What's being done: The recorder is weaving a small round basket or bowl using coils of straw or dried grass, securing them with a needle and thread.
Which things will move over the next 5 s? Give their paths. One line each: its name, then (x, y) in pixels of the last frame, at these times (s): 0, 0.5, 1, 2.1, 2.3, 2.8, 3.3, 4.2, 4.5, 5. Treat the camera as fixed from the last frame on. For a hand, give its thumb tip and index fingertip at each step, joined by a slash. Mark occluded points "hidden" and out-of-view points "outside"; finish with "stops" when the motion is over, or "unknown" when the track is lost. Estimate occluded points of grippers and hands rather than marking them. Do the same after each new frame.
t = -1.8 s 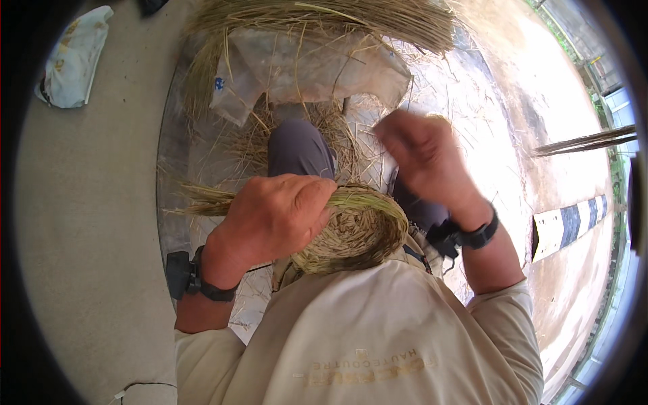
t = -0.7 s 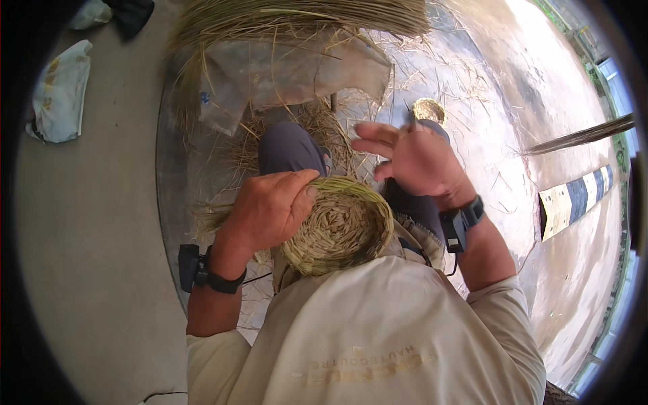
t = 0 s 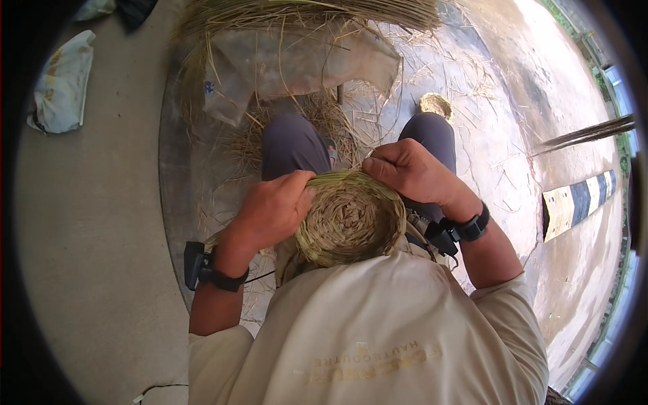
coiled straw basket with green rim: (349, 218) (354, 188) (340, 201) (362, 172) (350, 173) (337, 143) (356, 128) (368, 143) (358, 149) (357, 145)
long metal needle: (338, 167) (278, 212) hidden hidden (325, 174) hidden hidden (322, 138) (312, 140) (301, 131)
left hand: (312, 190)/(310, 178) (313, 188)/(316, 164) (303, 176)/(294, 175) (313, 171)/(306, 164) (306, 167)/(301, 157) (292, 135)/(284, 125) (309, 123)/(299, 108) (322, 144)/(313, 126) (316, 149)/(307, 133) (315, 152)/(306, 136)
right hand: (367, 163)/(379, 177) (308, 261)/(300, 254) (392, 199)/(386, 182) (341, 191)/(342, 188) (339, 196)/(342, 200) (412, 163)/(406, 165) (400, 191)/(401, 184) (371, 175)/(373, 170) (369, 169)/(372, 165) (330, 179)/(335, 172)

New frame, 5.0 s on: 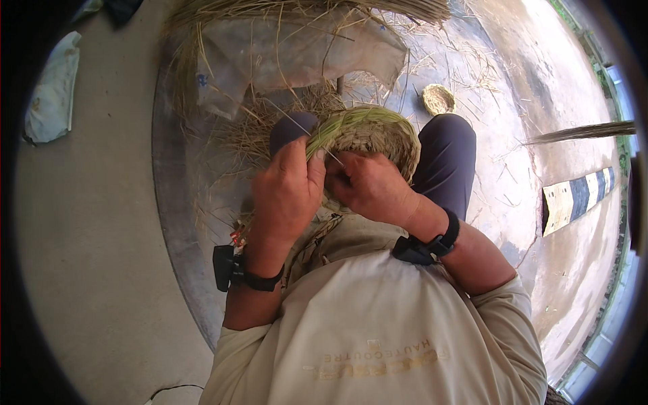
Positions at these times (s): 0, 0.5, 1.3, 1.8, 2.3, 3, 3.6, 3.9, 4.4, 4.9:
coiled straw basket with green rim: (362, 147) (352, 155) (369, 151) (359, 153) (358, 153) (364, 149) (376, 152) (373, 154) (363, 149) (368, 148)
long metal needle: (302, 130) (306, 134) (314, 141) (305, 137) (294, 133) (294, 127) (304, 129) (303, 128) hidden hidden
thin stitching thread: hidden hidden hidden (380, 187) (392, 181) (395, 198) (367, 196) (396, 186) (403, 186) (358, 201)
left hand: (317, 154)/(308, 137) (304, 153)/(293, 138) (323, 158)/(314, 145) (310, 150)/(300, 131) (308, 153)/(298, 136) (309, 149)/(297, 129) (322, 154)/(310, 134) (320, 152)/(309, 134) (304, 150)/(294, 133) (307, 153)/(294, 133)
right hand: (333, 182)/(339, 174) (375, 199)/(374, 193) (332, 181)/(336, 177) (387, 195)/(386, 199) (416, 188)/(416, 195) (401, 217)/(404, 220) (383, 193)/(394, 182) (392, 199)/(400, 178) (404, 205)/(400, 201) (358, 216)/(344, 233)

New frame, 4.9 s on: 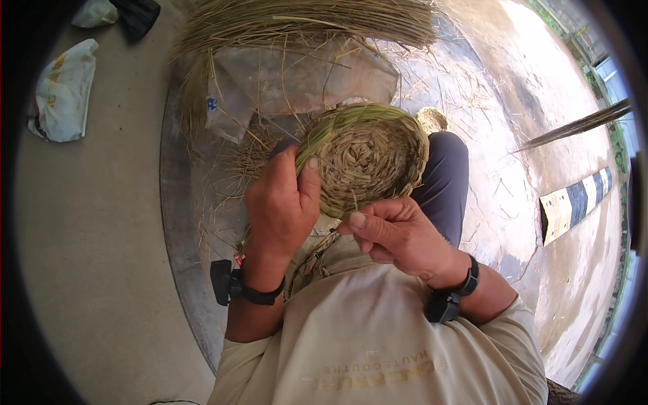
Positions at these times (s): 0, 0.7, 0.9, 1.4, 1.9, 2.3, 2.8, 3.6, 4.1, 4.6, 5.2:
coiled straw basket with green rim: (363, 158) (369, 159) (370, 159) (373, 161) (377, 165) (370, 172) (388, 201) (356, 223) (358, 231) stops
long metal needle: hidden (305, 143) (306, 144) (306, 144) (310, 148) (310, 153) (360, 158) (372, 150) (378, 146) (398, 174) hidden
thin stitching thread: (355, 202) (351, 194) (351, 196) (350, 193) (350, 187) (356, 191) (389, 165) (443, 123) hidden hidden hidden
left hand: (310, 163)/(299, 145) (318, 166)/(306, 147) (317, 166)/(307, 147) (319, 168)/(309, 149) (323, 172)/(314, 153) (320, 178)/(312, 158) (346, 188)/(346, 166) (320, 197)/(333, 166) (327, 201)/(353, 180) (313, 208)/(317, 188) (326, 207)/(330, 186)
right hand: (355, 215)/(344, 233) (346, 207)/(335, 222) (344, 209)/(339, 231) (344, 205)/(336, 222) (353, 191)/(346, 211) (370, 187)/(362, 203) (366, 146)/(365, 140) (431, 75)/(408, 68) (394, 176)/(390, 162) (407, 200)/(400, 185) (304, 163)/(292, 145)

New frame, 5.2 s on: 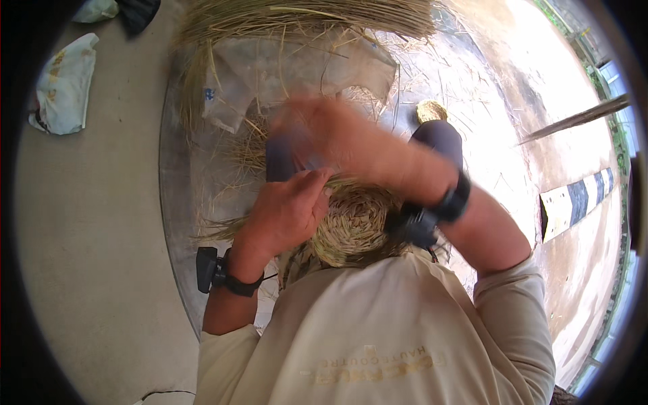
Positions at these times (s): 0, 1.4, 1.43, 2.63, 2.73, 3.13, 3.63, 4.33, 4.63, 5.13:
coiled straw basket with green rim: (354, 221) (346, 192) (347, 193) (351, 199) (348, 199) (347, 204) (356, 207) (323, 214) (322, 214) (322, 203)
long metal needle: hidden (330, 199) (330, 199) (293, 160) (292, 158) (297, 156) (303, 154) (311, 153) (311, 149) (479, 140)
left hand: (323, 195)/(326, 174) (299, 185)/(293, 175) (299, 185)/(293, 175) (304, 189)/(298, 172) (302, 188)/(296, 171) (304, 188)/(300, 166) (321, 191)/(324, 167) (292, 195)/(294, 174) (295, 193)/(295, 174) (294, 178)/(296, 162)
right hand: (300, 150)/(288, 132) (362, 229)/(363, 223) (361, 228)/(364, 224) (332, 205)/(324, 207) (341, 208)/(328, 201) (396, 185)/(388, 178) (344, 97)/(338, 102) (317, 162)/(315, 155) (315, 162)/(333, 166) (367, 121)/(383, 128)

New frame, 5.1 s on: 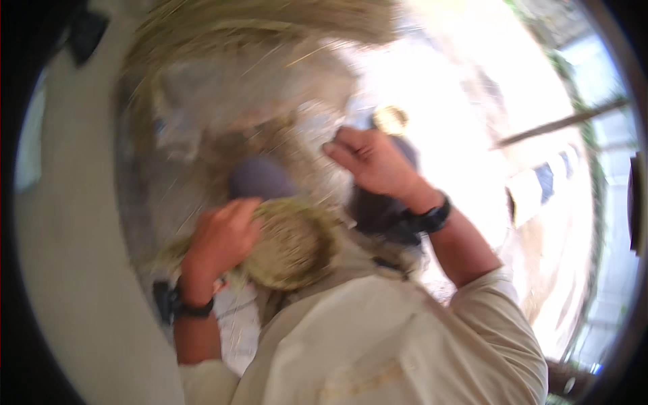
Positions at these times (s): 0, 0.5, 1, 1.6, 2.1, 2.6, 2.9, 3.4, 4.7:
coiled straw basket with green rim: (289, 243) (319, 209) (306, 208) (346, 197) (352, 197) (336, 199) stops
long metal needle: (449, 158) (532, 148) (565, 146) hidden hidden hidden hidden hidden hidden
bundle of long thin fibre threads: (565, 123) (565, 123) (565, 123) (557, 113) (564, 123) (572, 148) (558, 145) (552, 144) (552, 135)
left hand: (256, 221)/(255, 203) (294, 197)/(292, 177) (270, 185)/(263, 152) (325, 179)/(318, 156) (341, 187)/(337, 164) (464, 200)/(478, 175) (482, 189)/(485, 160) (489, 186)/(488, 180) (71, 214)/(73, 202)
right hand: (327, 154)/(345, 158) (495, 164)/(488, 163) (557, 142)/(553, 142) (561, 113)/(560, 113) (559, 135)/(557, 135) (560, 155)/(553, 158) (563, 159)/(555, 162) (565, 167)/(560, 171) (474, 198)/(472, 201)

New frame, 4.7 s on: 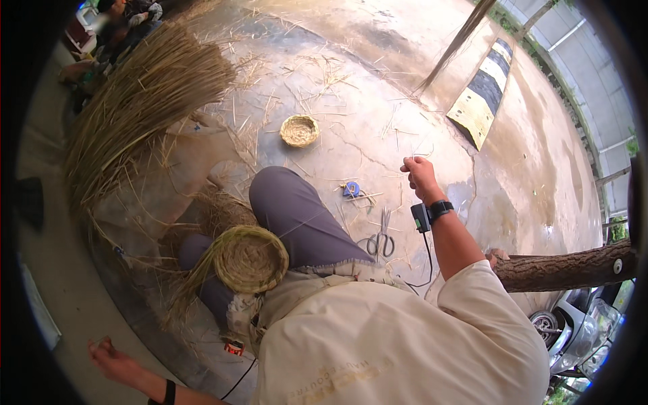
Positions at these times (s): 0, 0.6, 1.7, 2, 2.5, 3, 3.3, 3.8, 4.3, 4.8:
long metal needle: hidden hidden hidden hidden (271, 257) (291, 240) (306, 227) (300, 229) stops
thin stitching thread: hidden hidden hidden (258, 274) (252, 271) (246, 269) (243, 267) (254, 268) (261, 266) (262, 265)
left hand: (92, 346)/(90, 338) (101, 352)/(90, 344) (250, 283)/(247, 276) (243, 284)/(240, 277) (221, 294)/(222, 296) (236, 283)/(231, 269) (242, 279)/(243, 269) (255, 282)/(254, 285) (261, 279)/(263, 287) (263, 280)/(263, 285)
right hand: (404, 159)/(405, 163) (400, 226)/(399, 232) (272, 271)/(263, 264) (272, 269)/(276, 275) (279, 275)/(285, 281) (299, 237)/(293, 234) (314, 222)/(293, 219) (309, 221)/(286, 220) stops

